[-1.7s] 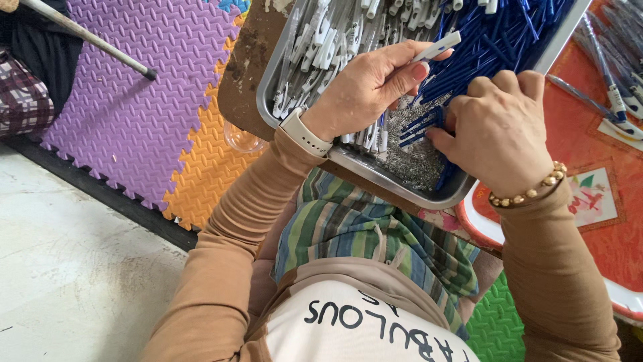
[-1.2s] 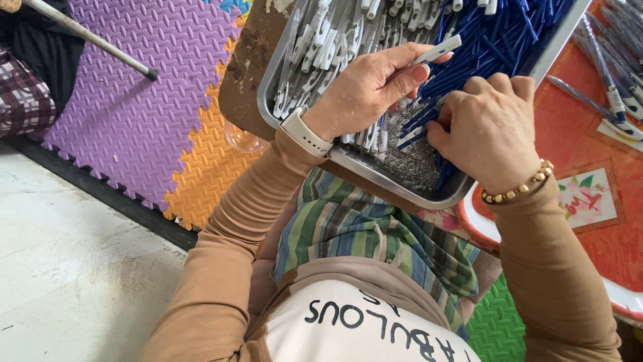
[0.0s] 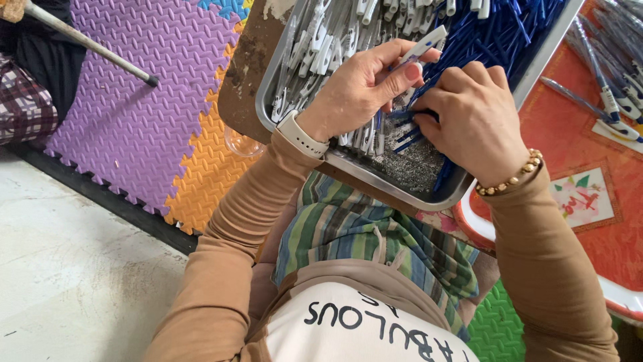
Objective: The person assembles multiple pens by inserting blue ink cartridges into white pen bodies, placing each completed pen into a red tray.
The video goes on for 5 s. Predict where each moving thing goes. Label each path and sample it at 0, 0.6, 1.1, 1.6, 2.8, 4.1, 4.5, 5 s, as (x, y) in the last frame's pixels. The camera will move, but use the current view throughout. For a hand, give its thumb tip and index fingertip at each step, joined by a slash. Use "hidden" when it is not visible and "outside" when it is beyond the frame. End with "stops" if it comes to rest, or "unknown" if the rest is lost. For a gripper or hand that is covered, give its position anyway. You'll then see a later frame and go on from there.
white and clear pen body: (416, 51) (423, 54) (430, 66) (432, 76) stops
blue pen insert: hidden (462, 60) (475, 57) (487, 62) (485, 66) (472, 66) stops
left hand: (418, 72)/(438, 55) (412, 66)/(440, 62) (418, 77)/(443, 75) (422, 85)/(439, 87) (423, 93)/(443, 83) (423, 91)/(443, 82) (424, 90)/(442, 81) (422, 92)/(444, 76)
right hand: (417, 115)/(419, 110) (480, 65)/(478, 60) (492, 48)/(491, 43) (487, 57)/(503, 44) (504, 42)/(526, 57) (488, 43)/(508, 62) (488, 44)/(505, 63) (475, 49)/(495, 49)

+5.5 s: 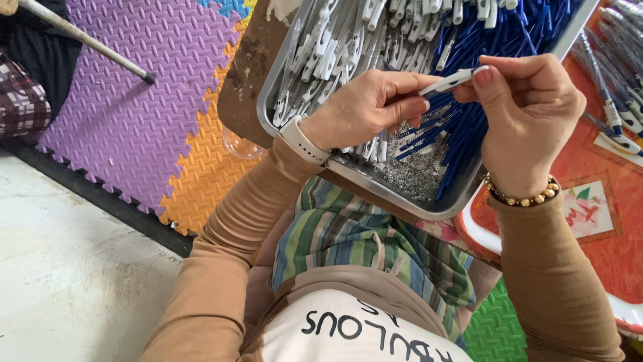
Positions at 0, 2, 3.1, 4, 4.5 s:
left hand: (426, 104)/(452, 83) (415, 62)/(431, 60) (388, 107)/(386, 103) (386, 127)/(386, 132) (426, 78)/(449, 63)

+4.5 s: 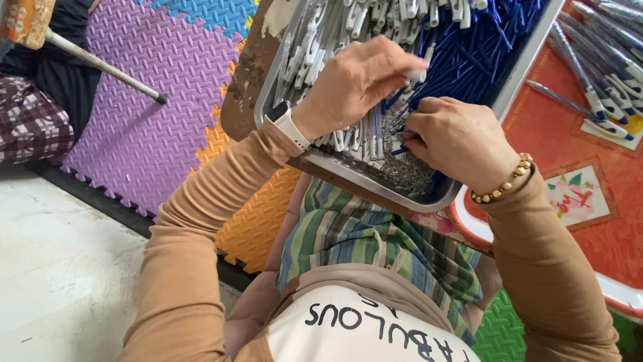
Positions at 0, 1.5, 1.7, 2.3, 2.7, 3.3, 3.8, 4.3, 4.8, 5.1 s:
white and clear pen body: (412, 74) (414, 82) (415, 85) (412, 74) (414, 77) (413, 71) (412, 64) (401, 44) (405, 50) (407, 58)
thin blue ink refill: hidden (481, 92) (479, 96) (461, 69) (473, 85) (445, 70) (442, 58) hidden hidden hidden
left hand: (406, 79)/(424, 64) (408, 86)/(429, 73) (408, 87)/(430, 74) (407, 81)/(429, 63) (407, 82)/(429, 65) (408, 78)/(427, 57) (403, 72)/(426, 49) (396, 60)/(417, 26) (400, 64)/(417, 34) (404, 72)/(420, 45)
right hand: (408, 138)/(420, 138) (449, 90)/(455, 84) (447, 95)/(451, 85) (472, 68)/(456, 62) (462, 77)/(455, 80) (422, 90)/(448, 38) (474, 56)/(465, 27) (431, 103)/(432, 94) (438, 77)/(449, 93) (448, 67)/(443, 66)

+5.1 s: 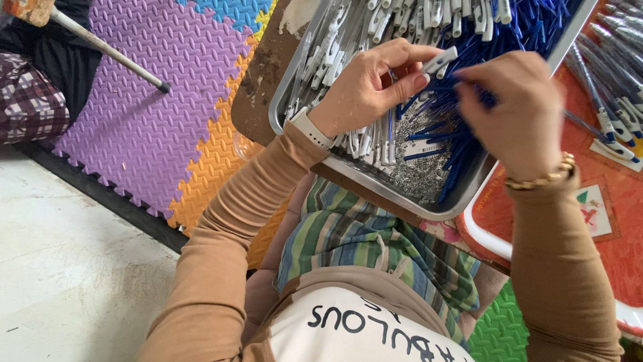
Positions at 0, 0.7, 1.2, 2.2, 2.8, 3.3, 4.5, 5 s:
white and clear pen body: (431, 66) (440, 95) (440, 92) (437, 94) stops
blue pen insert: (480, 93) (501, 70) (499, 73) (486, 75) (487, 75) (488, 76) (478, 73) (467, 74)
left hand: (426, 80)/(445, 54) (433, 105)/(454, 83) (431, 104)/(446, 91) (430, 107)/(445, 93) (430, 108)/(447, 94) (431, 110)/(446, 97) (431, 111)/(447, 96) (428, 111)/(447, 88)
right hand: (466, 78)/(461, 76) (498, 66)/(526, 55) (503, 68)/(528, 60) (485, 68)/(504, 61) (493, 67)/(510, 64) (496, 71)/(509, 62) (470, 71)/(481, 66) (467, 74)/(467, 65)

